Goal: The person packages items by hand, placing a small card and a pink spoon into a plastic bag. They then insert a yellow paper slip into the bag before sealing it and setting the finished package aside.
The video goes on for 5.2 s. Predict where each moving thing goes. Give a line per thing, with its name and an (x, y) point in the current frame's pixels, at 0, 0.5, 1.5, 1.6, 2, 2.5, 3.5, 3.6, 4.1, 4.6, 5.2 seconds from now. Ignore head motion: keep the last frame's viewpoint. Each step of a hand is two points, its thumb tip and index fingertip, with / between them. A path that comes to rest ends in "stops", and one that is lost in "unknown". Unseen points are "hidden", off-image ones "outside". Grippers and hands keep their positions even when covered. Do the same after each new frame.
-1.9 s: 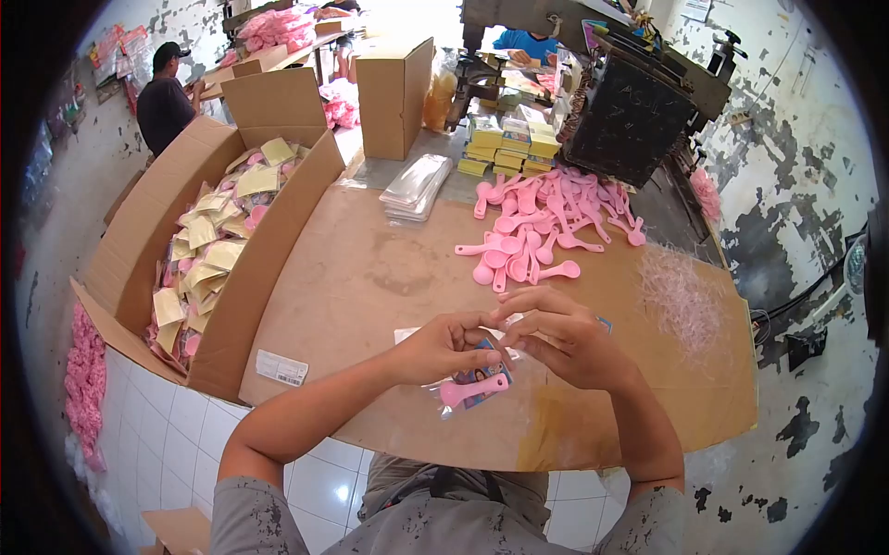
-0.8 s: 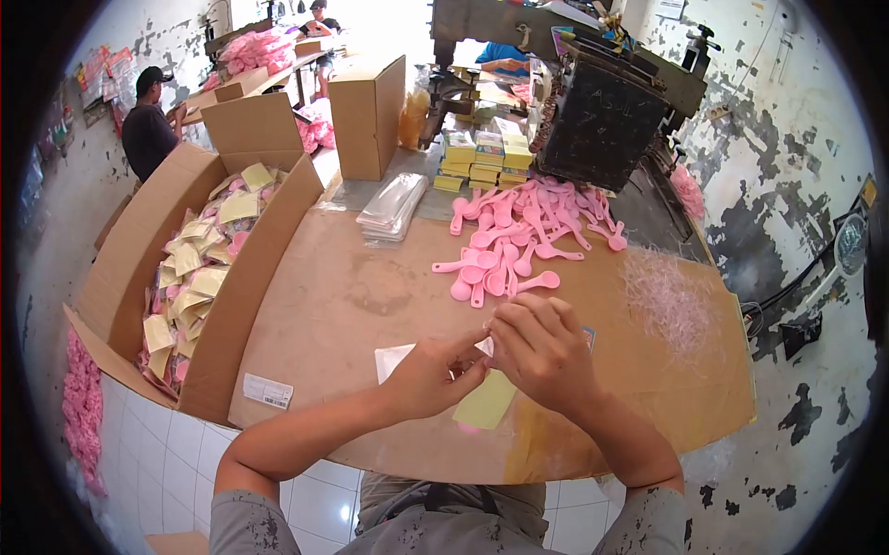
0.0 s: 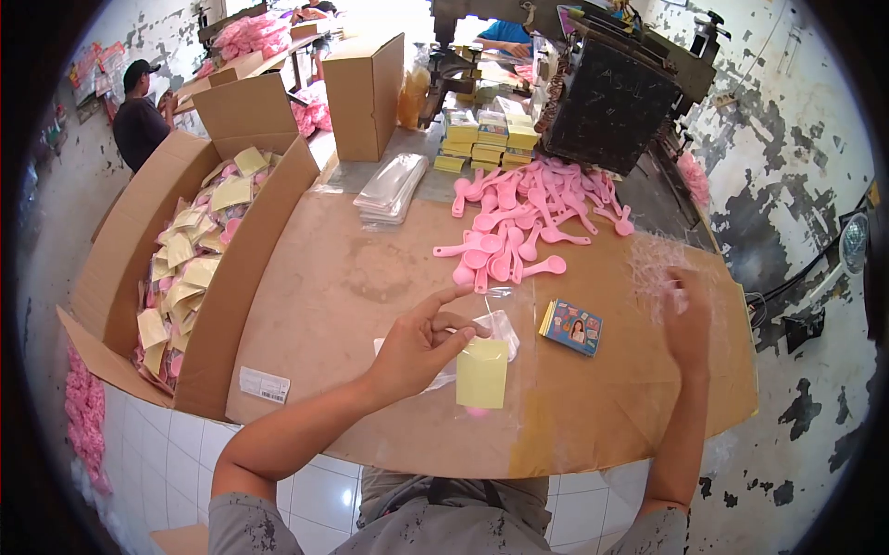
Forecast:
clear bag packed with card and pink spoon: (482, 372) (488, 360) (491, 354) (487, 349) (358, 217) hidden hidden hidden hidden hidden hidden
clear plastic bag: hidden hidden hidden hidden (451, 353) (451, 353) (454, 357) (451, 355) (469, 352) (449, 364) (463, 362)
blue picture card with yellow back: (572, 327) (572, 327) (572, 327) (572, 327) (572, 327) (569, 324) (514, 308) (513, 305) (478, 344) (447, 359) (455, 370)
pink plastic spoon: hidden hidden hidden hidden hidden hidden hidden hidden (514, 255) (518, 257) (512, 331)
left hand: (470, 332)/(472, 291) (470, 330)/(470, 290) (469, 335)/(477, 319) (466, 327)/(474, 304) (335, 243)/(355, 226) (456, 340)/(459, 317) (459, 328)/(463, 307) (460, 330)/(464, 303) (471, 346)/(478, 311) (467, 338)/(471, 301) (471, 344)/(478, 315)
right hand: (665, 299)/(666, 270) (506, 340)/(499, 321) (513, 338)/(505, 313) (508, 347)/(500, 319) (554, 317)/(549, 284) (581, 329)/(586, 309) (535, 308)/(531, 286) (536, 306)/(531, 283) (503, 329)/(503, 318) (524, 269)/(526, 253) (551, 303)/(543, 302)

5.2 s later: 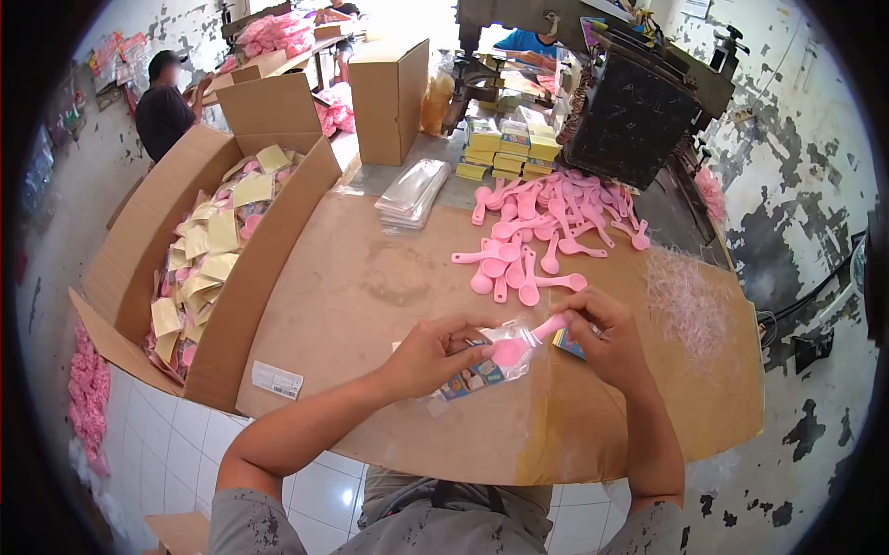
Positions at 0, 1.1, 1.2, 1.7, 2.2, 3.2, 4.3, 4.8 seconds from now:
clear plastic bag: (479, 368) (474, 370) (470, 381) (470, 392) (482, 368) (512, 359) (510, 351) hidden
blue picture card with yellow back: (472, 375) (484, 380) (475, 392) (468, 405) (483, 377) (509, 367) (510, 352) hidden
pink plastic spoon: (528, 340) (485, 356) hidden hidden hidden hidden hidden hidden
left hand: (486, 351)/(495, 322) (490, 371)/(504, 327) (487, 366)/(501, 324) (489, 377)/(499, 329) (484, 344)/(493, 326) (482, 346)/(495, 334) (488, 340)/(497, 316) (408, 256)/(407, 235)
right hand: (567, 314)/(559, 312) (522, 330)/(522, 313) (523, 332)/(523, 313) (514, 330)/(509, 315) (713, 320)/(711, 295) (530, 342)/(520, 335) (528, 352)/(521, 321) (599, 327)/(601, 303)

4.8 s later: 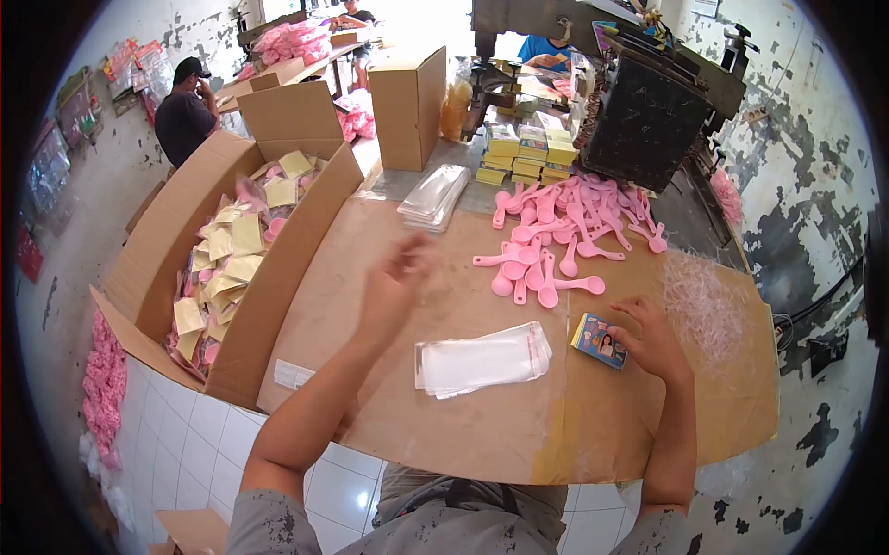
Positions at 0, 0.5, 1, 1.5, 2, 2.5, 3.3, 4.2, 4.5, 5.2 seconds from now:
clear plastic bag: (483, 357) (496, 357) (475, 347) (477, 374) (485, 372) (488, 374) (493, 376) (491, 378) (508, 373) (514, 377)
blue picture card with yellow back: (600, 340) (606, 331) (549, 358) (562, 344) (525, 361) (487, 361) (492, 367) (478, 374) (488, 372) (488, 387)
pink plastic spoon: (582, 284) (582, 284) (582, 284) (582, 284) (582, 284) (582, 284) (551, 310) (489, 397) (515, 386) (494, 399)
left hand: (430, 258)/(430, 238) (493, 338)/(495, 326) (493, 329)/(491, 322) (506, 364)/(521, 339) (508, 358)/(519, 325) (506, 357)/(511, 318) (509, 355)/(518, 329) (505, 363)/(525, 339) (503, 354)/(519, 313) (504, 354)/(520, 324)
right hand: (615, 328)/(618, 305) (622, 333)/(622, 319) (558, 354)/(553, 347) (573, 337)/(569, 322) (550, 354)/(544, 333) (541, 352)/(532, 341) (553, 307)/(560, 259) (533, 355)/(519, 342) (539, 353)/(524, 347) (530, 324)/(525, 315)

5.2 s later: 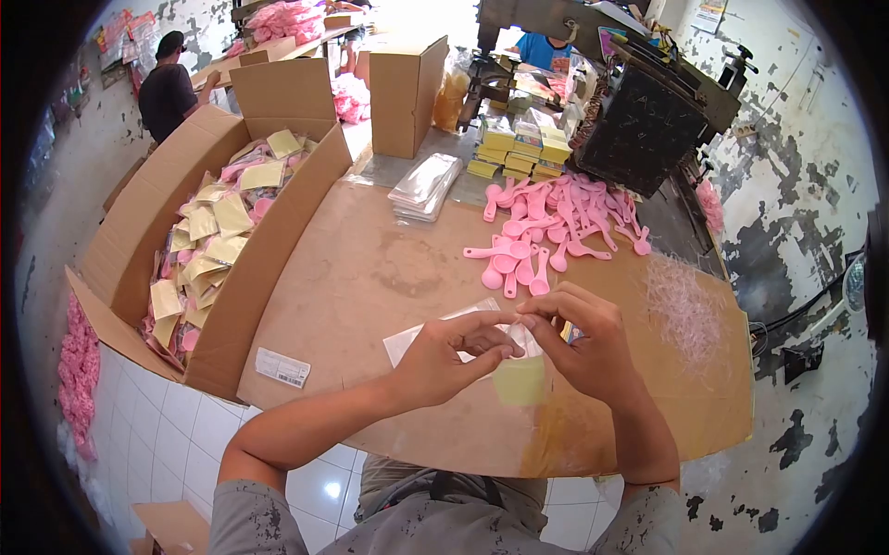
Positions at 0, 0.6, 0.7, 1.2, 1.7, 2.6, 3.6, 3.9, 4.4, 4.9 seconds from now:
clear plastic bag: (520, 370) (511, 360) (501, 363) (499, 357) (500, 365) (505, 368) (504, 356) (520, 353) (517, 362) (518, 362)
blue picture card with yellow back: (520, 380) (509, 367) (500, 370) (499, 363) (500, 371) (503, 376) (503, 359) (520, 356) (516, 366) (517, 365)
pink plastic spoon: (494, 392) (476, 402) (473, 403) hidden hidden hidden (484, 386) (510, 383) (503, 398) (504, 398)
left hand: (504, 347)/(519, 318) (503, 339)/(518, 324) (499, 342)/(512, 324) (501, 338)/(514, 305) (498, 350)/(505, 307) (505, 357)/(520, 314) (500, 328)/(507, 299) (497, 334)/(504, 323) (494, 333)/(503, 328) (491, 338)/(500, 326)
right hand: (534, 318)/(530, 309) (543, 306)/(542, 291) (541, 305)/(542, 292) (525, 309)/(530, 291) (519, 321)/(521, 303) (557, 310)/(559, 300) (537, 350)/(532, 322) (540, 339)/(532, 322) stops

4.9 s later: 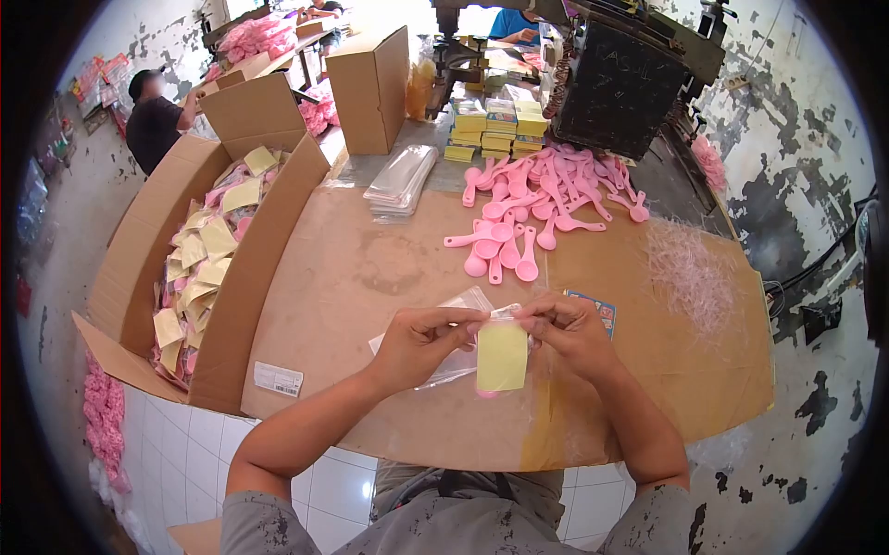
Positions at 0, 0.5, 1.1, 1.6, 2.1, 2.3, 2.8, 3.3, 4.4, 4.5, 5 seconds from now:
clear plastic bag: (501, 352) (502, 352) (500, 335) (258, 197) hidden hidden hidden hidden hidden hidden hidden
blue picture card with yellow back: (501, 357) (502, 356) (500, 335) (251, 200) hidden hidden hidden hidden hidden hidden hidden
pink plastic spoon: (488, 393) (488, 392) (491, 373) (272, 178) hidden hidden hidden hidden hidden hidden hidden
clear plastic bag: hidden hidden (440, 371) (440, 371) (454, 336) (457, 334) (463, 352) (463, 351) (455, 367) (465, 365) (469, 358)
blue picture card with yellow back: (597, 311) (597, 311) (597, 311) (597, 311) (589, 312) (586, 300) (497, 372) (500, 368) (509, 339) (506, 346) (454, 363)
left hand: (470, 331)/(480, 317) (475, 330)/(484, 318) (468, 319)/(476, 290) (247, 237)/(283, 194) (452, 319)/(450, 300) (453, 319)/(455, 300) (475, 336)/(481, 302) (453, 312)/(464, 291) (484, 343)/(486, 307) (489, 350)/(494, 317) (478, 342)/(485, 323)
right hand: (527, 325)/(515, 316) (526, 330)/(516, 321) (521, 340)/(512, 310) (591, 300)/(593, 269) (604, 306)/(606, 295) (600, 302)/(602, 291) (521, 371)/(518, 362) (516, 370)/(509, 351) (533, 333)/(529, 301) (524, 339)/(519, 308) (530, 289)/(522, 289)

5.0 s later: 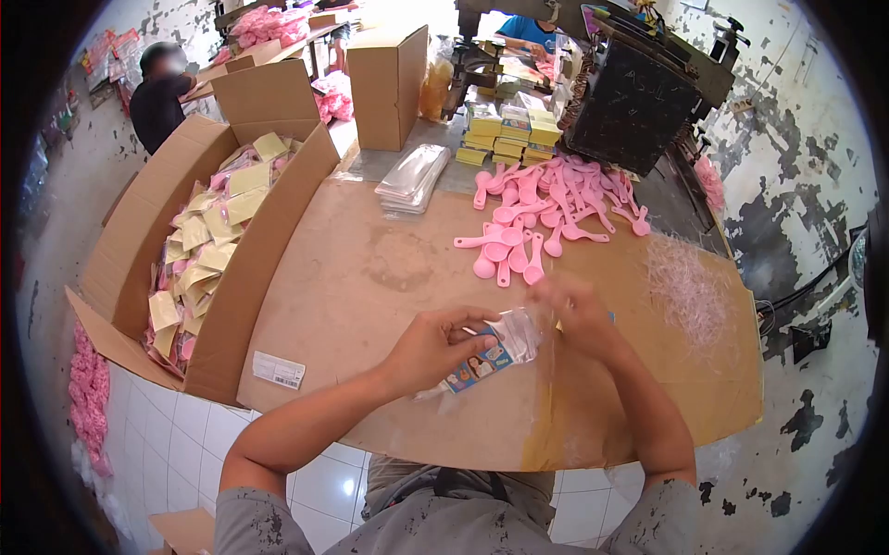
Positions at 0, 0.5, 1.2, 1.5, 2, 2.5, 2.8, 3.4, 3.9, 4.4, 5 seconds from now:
clear plastic bag: (482, 357) (471, 355) (474, 371) (470, 374) (467, 391) (502, 349) (516, 404) (518, 501) (504, 517) (546, 417) (522, 358)
blue picture card with yellow back: (476, 359) (468, 352) (469, 381) (463, 387) (454, 412) (491, 439) (517, 456) outside outside (557, 456) (532, 376)
pink plastic spoon: (535, 262) (545, 275) (503, 312) (510, 321) (467, 397) (509, 341) hidden hidden hidden hidden hidden
thin adhesive backing strip: hidden hidden hidden hidden hidden hidden hidden (538, 396) (569, 426) (708, 295) hidden
left hand: (488, 342)/(496, 324) (486, 331)/(494, 314) (492, 329)/(499, 322) (490, 336)/(499, 330) (493, 355)/(512, 340) (506, 368)/(520, 310) (509, 367)/(528, 324) (522, 424)/(531, 374) (521, 458)/(545, 421) (528, 357)/(543, 330) (511, 317)/(515, 295)
right hand: (541, 293)/(533, 292) (539, 278)/(545, 234) (521, 316)/(520, 292) (530, 297)/(518, 266) (517, 351)/(498, 343) (541, 316)/(535, 301) (563, 318)/(561, 299) (547, 412)/(550, 400) (597, 416)/(603, 405) (718, 300)/(716, 276) (529, 342)/(520, 312)

